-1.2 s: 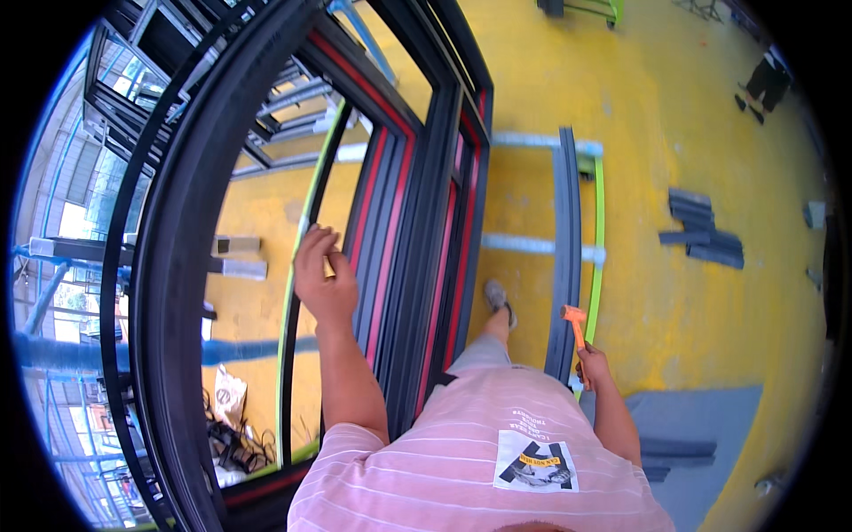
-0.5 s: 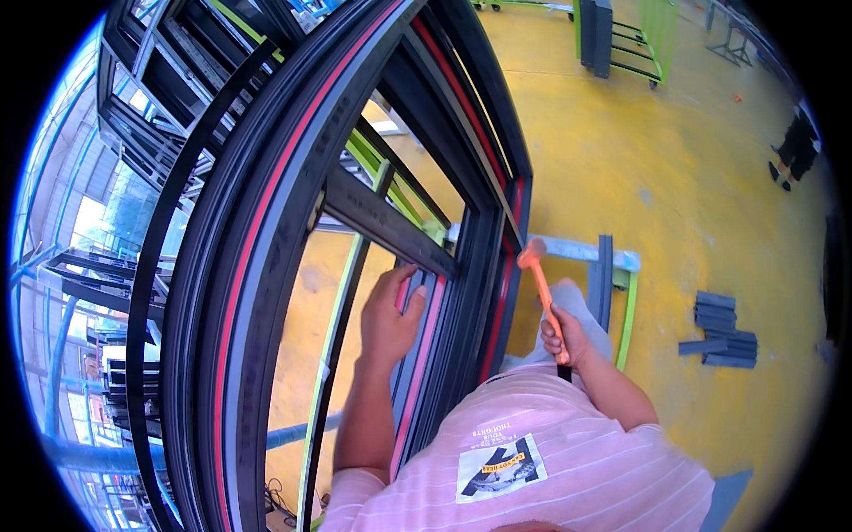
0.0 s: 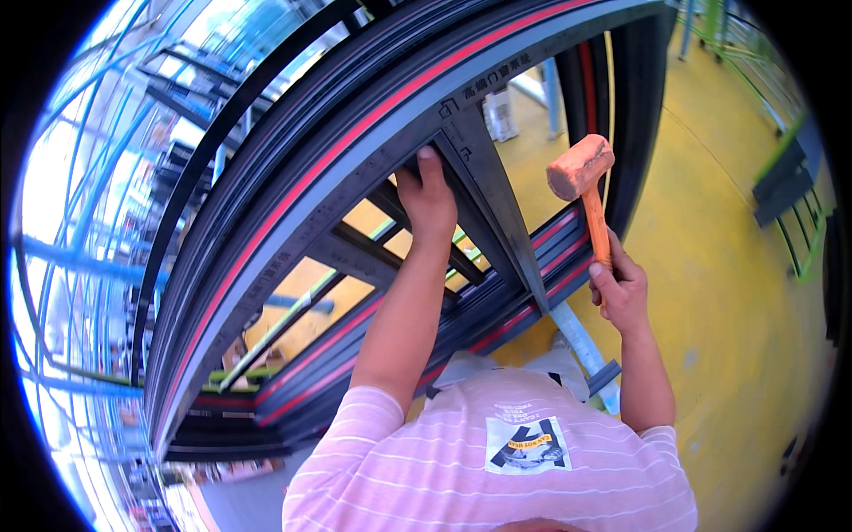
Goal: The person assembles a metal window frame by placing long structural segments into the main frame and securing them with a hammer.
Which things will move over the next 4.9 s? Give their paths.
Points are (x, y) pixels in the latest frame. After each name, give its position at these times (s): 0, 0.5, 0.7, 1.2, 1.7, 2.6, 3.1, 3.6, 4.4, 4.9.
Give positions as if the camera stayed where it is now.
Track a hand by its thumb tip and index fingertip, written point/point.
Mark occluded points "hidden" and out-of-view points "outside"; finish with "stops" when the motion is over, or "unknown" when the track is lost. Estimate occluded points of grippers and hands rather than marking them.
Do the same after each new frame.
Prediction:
orange mallet: (592, 210) (587, 174) (590, 162) (599, 149) (579, 127) (597, 140) (559, 178) (603, 240) (555, 238) (517, 178)
left hand: (420, 149)/(406, 136) (405, 158)/(407, 146) (402, 158)/(407, 146) (398, 155)/(403, 140) (370, 173)/(382, 150) (399, 158)/(405, 145) (391, 154)/(401, 137) (387, 158)/(396, 145) (405, 159)/(420, 156) (404, 164)/(414, 154)
right hand: (590, 267)/(597, 231) (595, 228)/(589, 185) (616, 197)/(599, 162) (593, 197)/(582, 153) (584, 135)/(566, 113) (590, 167)/(573, 130) (572, 220)/(555, 172) (605, 256)/(600, 228) (536, 223)/(536, 191) (518, 206)/(515, 178)

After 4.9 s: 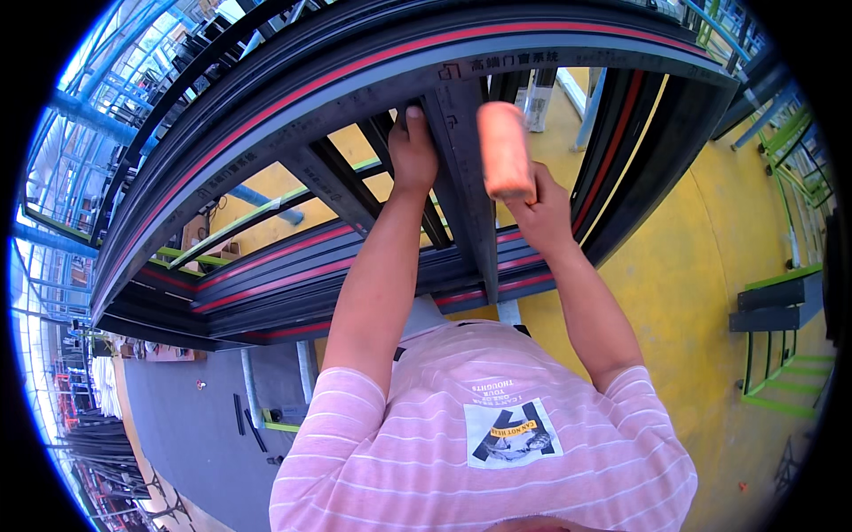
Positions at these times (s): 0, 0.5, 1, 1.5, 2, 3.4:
orange mallet: (510, 162) (500, 169) (480, 148) (472, 325) (469, 142) (377, 352)
left hand: (409, 106)/(425, 101) (400, 101)/(423, 98) (389, 100)/(413, 88) (380, 98)/(405, 89) (407, 104)/(414, 102) (403, 305)/(415, 300)
right hand: (499, 188)/(508, 162) (475, 182)/(480, 167) (471, 164)/(481, 136) (481, 250)/(497, 223) (488, 171)/(507, 157) (402, 335)/(394, 331)

